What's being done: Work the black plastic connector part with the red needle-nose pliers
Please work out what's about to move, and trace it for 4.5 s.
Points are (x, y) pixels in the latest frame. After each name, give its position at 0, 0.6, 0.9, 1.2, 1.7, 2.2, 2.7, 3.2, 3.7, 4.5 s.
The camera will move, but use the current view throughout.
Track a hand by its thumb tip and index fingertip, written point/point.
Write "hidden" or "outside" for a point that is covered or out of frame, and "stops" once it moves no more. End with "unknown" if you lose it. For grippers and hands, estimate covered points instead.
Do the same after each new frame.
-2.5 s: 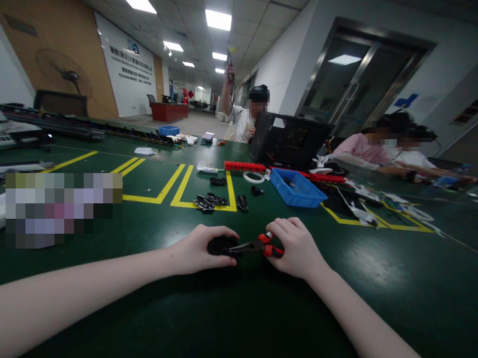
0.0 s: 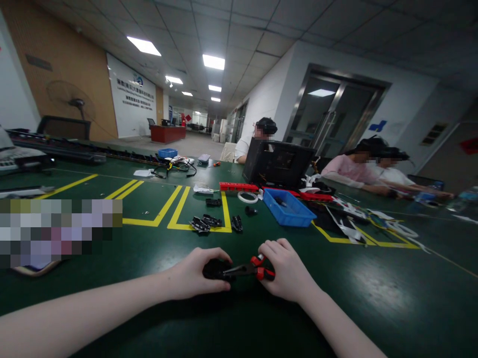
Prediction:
left hand: (229, 290)/(233, 266) (229, 290)/(233, 266) (229, 288)/(232, 265) (229, 288)/(232, 266) (231, 288)/(233, 269) (230, 289)/(233, 269) (231, 289)/(233, 269) (229, 284)/(231, 261) (231, 286)/(234, 267) (231, 291)/(231, 278)
right hand: (261, 271)/(260, 261) (260, 273)/(255, 259) (251, 279)/(253, 257) (248, 278)/(256, 262) (257, 264)/(257, 259) (255, 262)/(256, 262) (256, 260)/(256, 263) (257, 257)/(256, 262) stops

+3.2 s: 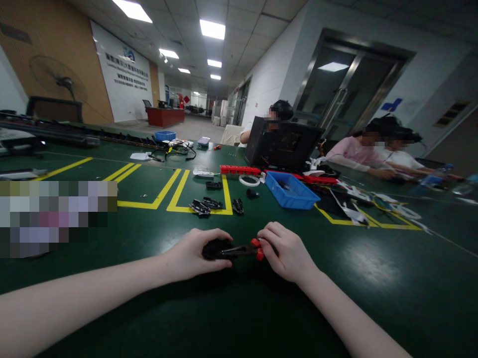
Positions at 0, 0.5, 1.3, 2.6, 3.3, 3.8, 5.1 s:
left hand: (231, 264)/(233, 242) (233, 267)/(236, 248) (233, 271)/(233, 258) (232, 269)/(235, 251) (232, 265)/(236, 245) (232, 264)/(236, 244) (230, 262)/(236, 241)
right hand: (261, 238)/(258, 243) (261, 241)/(259, 242) (263, 239)/(260, 242) (264, 240)/(259, 241) (267, 237)/(262, 234) (264, 239)/(261, 240) (262, 238)/(260, 240)

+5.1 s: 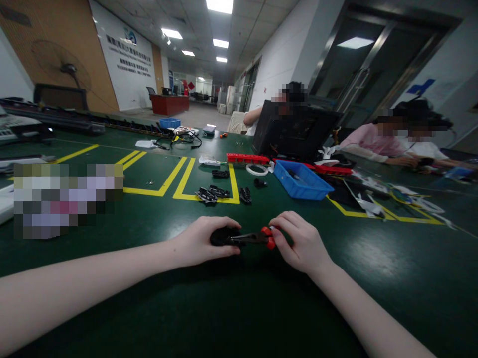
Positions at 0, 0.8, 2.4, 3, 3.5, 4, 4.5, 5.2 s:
black plastic connector part: (226, 237) (225, 240) (229, 235) (222, 241) stops
left hand: (239, 251)/(245, 230) (235, 250)/(237, 233) (229, 300)/(249, 286) (223, 249)/(232, 242) (222, 249)/(233, 243) (222, 246)/(228, 243) stops
right hand: (273, 228)/(270, 230) (276, 222)/(274, 224) (274, 242)/(271, 217) (273, 240)/(274, 222) (274, 240)/(274, 216) (272, 253)/(270, 227) (270, 252)/(267, 226) (269, 255)/(268, 233)

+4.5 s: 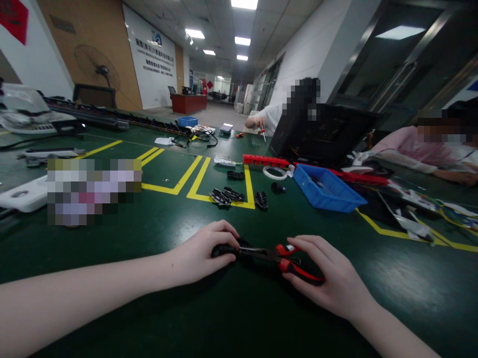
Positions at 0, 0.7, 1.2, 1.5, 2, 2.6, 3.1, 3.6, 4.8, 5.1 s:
red and black needle-nose pliers: (275, 258) (274, 261) (279, 262) (278, 267) (276, 272) (277, 272) (272, 270) (274, 270) (274, 274) (274, 274)
black plastic connector part: (229, 250) (232, 250) (232, 252) (231, 261) (230, 265) (230, 267) (231, 270) stops
left hand: (233, 257)/(242, 254) (233, 258)/(241, 255) (237, 259)/(243, 260) (238, 274)/(243, 265) (240, 285)/(250, 256) (244, 290)/(252, 254) (245, 290)/(253, 258) stops
right hand: (289, 270)/(287, 240) (286, 273)/(287, 248) (293, 274)/(290, 249) (292, 278)/(290, 254) (290, 284)/(285, 259) (299, 278)/(287, 255) (304, 274)/(278, 249) (311, 275)/(278, 251) (288, 277)/(284, 254) (287, 278)/(282, 254)

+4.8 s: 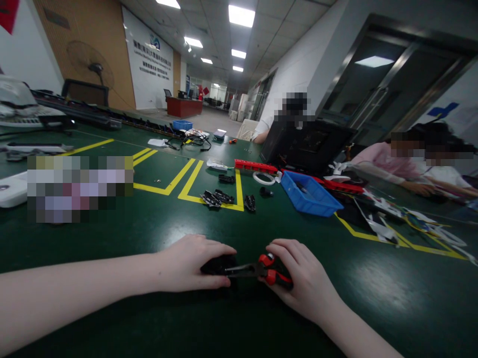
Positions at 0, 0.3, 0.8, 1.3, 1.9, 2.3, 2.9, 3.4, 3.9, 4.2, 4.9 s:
right hand: (270, 273)/(267, 251) (270, 273)/(266, 251) (274, 270)/(267, 250) (261, 282)/(262, 251) (259, 286)/(263, 266) (263, 286)/(266, 265) (264, 278)/(267, 251) (264, 281)/(268, 256) (263, 282)/(267, 263) (264, 283)/(266, 262) (264, 282)/(263, 257)

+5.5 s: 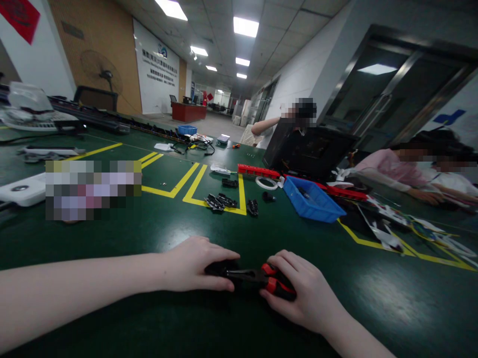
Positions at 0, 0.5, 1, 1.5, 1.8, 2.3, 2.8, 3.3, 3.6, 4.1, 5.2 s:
red and black needle-nose pliers: (261, 276) (260, 277) (260, 277) (260, 274) (261, 276) (260, 277) (261, 277) (261, 276) (261, 276) (262, 276) (270, 269)
right hand: (264, 287)/(266, 267) (264, 288)/(265, 268) (264, 288)/(265, 270) (265, 285)/(265, 260) (264, 285)/(267, 265) (264, 287)/(267, 267) (265, 287)/(266, 268) (276, 283)/(265, 260) (278, 282)/(266, 262) (278, 279)/(268, 264) (280, 271)/(273, 254)

